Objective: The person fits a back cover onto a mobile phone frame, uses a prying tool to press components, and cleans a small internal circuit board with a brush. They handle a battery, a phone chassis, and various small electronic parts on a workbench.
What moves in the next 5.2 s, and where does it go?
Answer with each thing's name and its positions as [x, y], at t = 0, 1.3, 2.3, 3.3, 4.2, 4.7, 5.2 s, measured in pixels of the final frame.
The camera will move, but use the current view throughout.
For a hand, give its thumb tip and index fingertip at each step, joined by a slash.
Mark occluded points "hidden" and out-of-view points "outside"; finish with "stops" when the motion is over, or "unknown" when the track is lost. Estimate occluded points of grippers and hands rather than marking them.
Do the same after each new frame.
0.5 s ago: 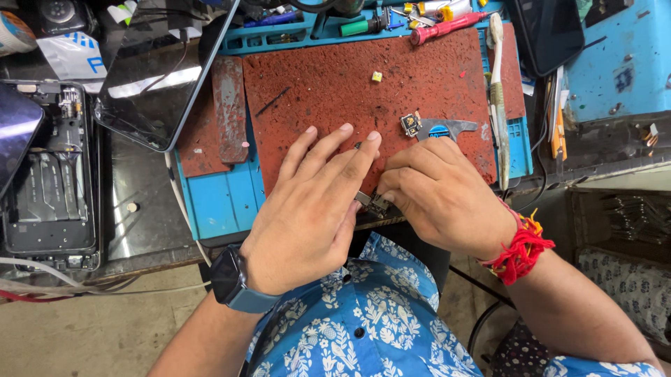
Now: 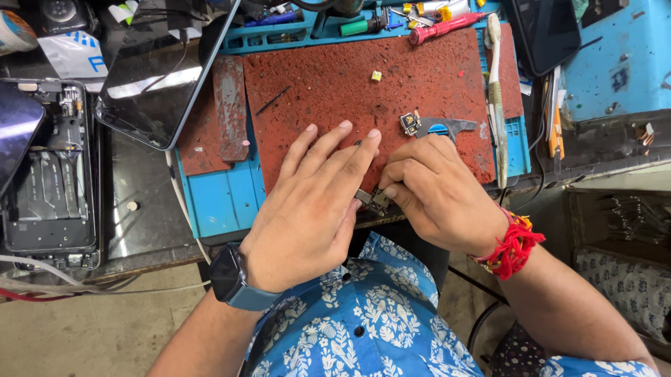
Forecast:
white toothbrush: [496, 102] [496, 102] [499, 80] [508, 120] [417, 216] [422, 220] [419, 209]
small phone circuit board: [370, 198] [374, 193] [373, 183] [374, 182] stops
left hand: [353, 207]/[374, 130] [356, 203]/[368, 125] [372, 209]/[366, 122] [371, 208]/[364, 115] [373, 211]/[359, 112] stops
right hand: [388, 192]/[387, 181] [404, 167]/[405, 165] [487, 109]/[486, 93] [517, 153]/[540, 114] [430, 261]/[419, 217] [440, 269]/[425, 220] [442, 260]/[424, 205]

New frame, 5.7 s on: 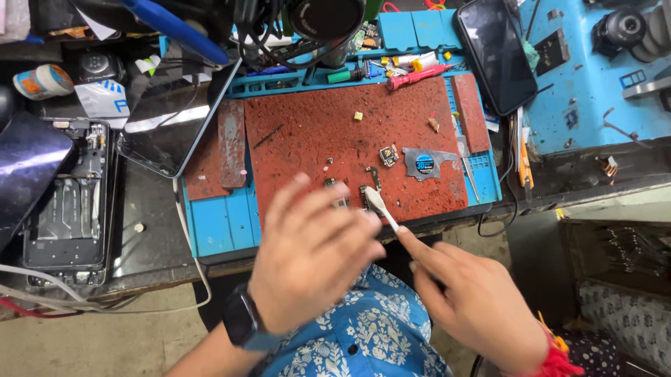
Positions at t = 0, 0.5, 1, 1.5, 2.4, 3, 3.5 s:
white toothbrush: [397, 229] [409, 233] [395, 223] [402, 211] [351, 223] [358, 219] [399, 184]
small phone circuit board: [359, 197] [359, 197] [359, 197] [359, 197] [349, 206] [344, 205] [329, 200]
left hand: [379, 249]/[378, 221] [401, 352]/[406, 357] [400, 343]/[398, 336] [316, 240]/[308, 214] [336, 236]/[299, 170] [335, 234]/[296, 167] [346, 246]/[301, 172]
right hand: [418, 276]/[403, 228] [428, 279]/[411, 229] [421, 273]/[399, 221] [423, 253]/[408, 213] [370, 263]/[355, 225] [378, 258]/[362, 220] [409, 216]/[406, 178]

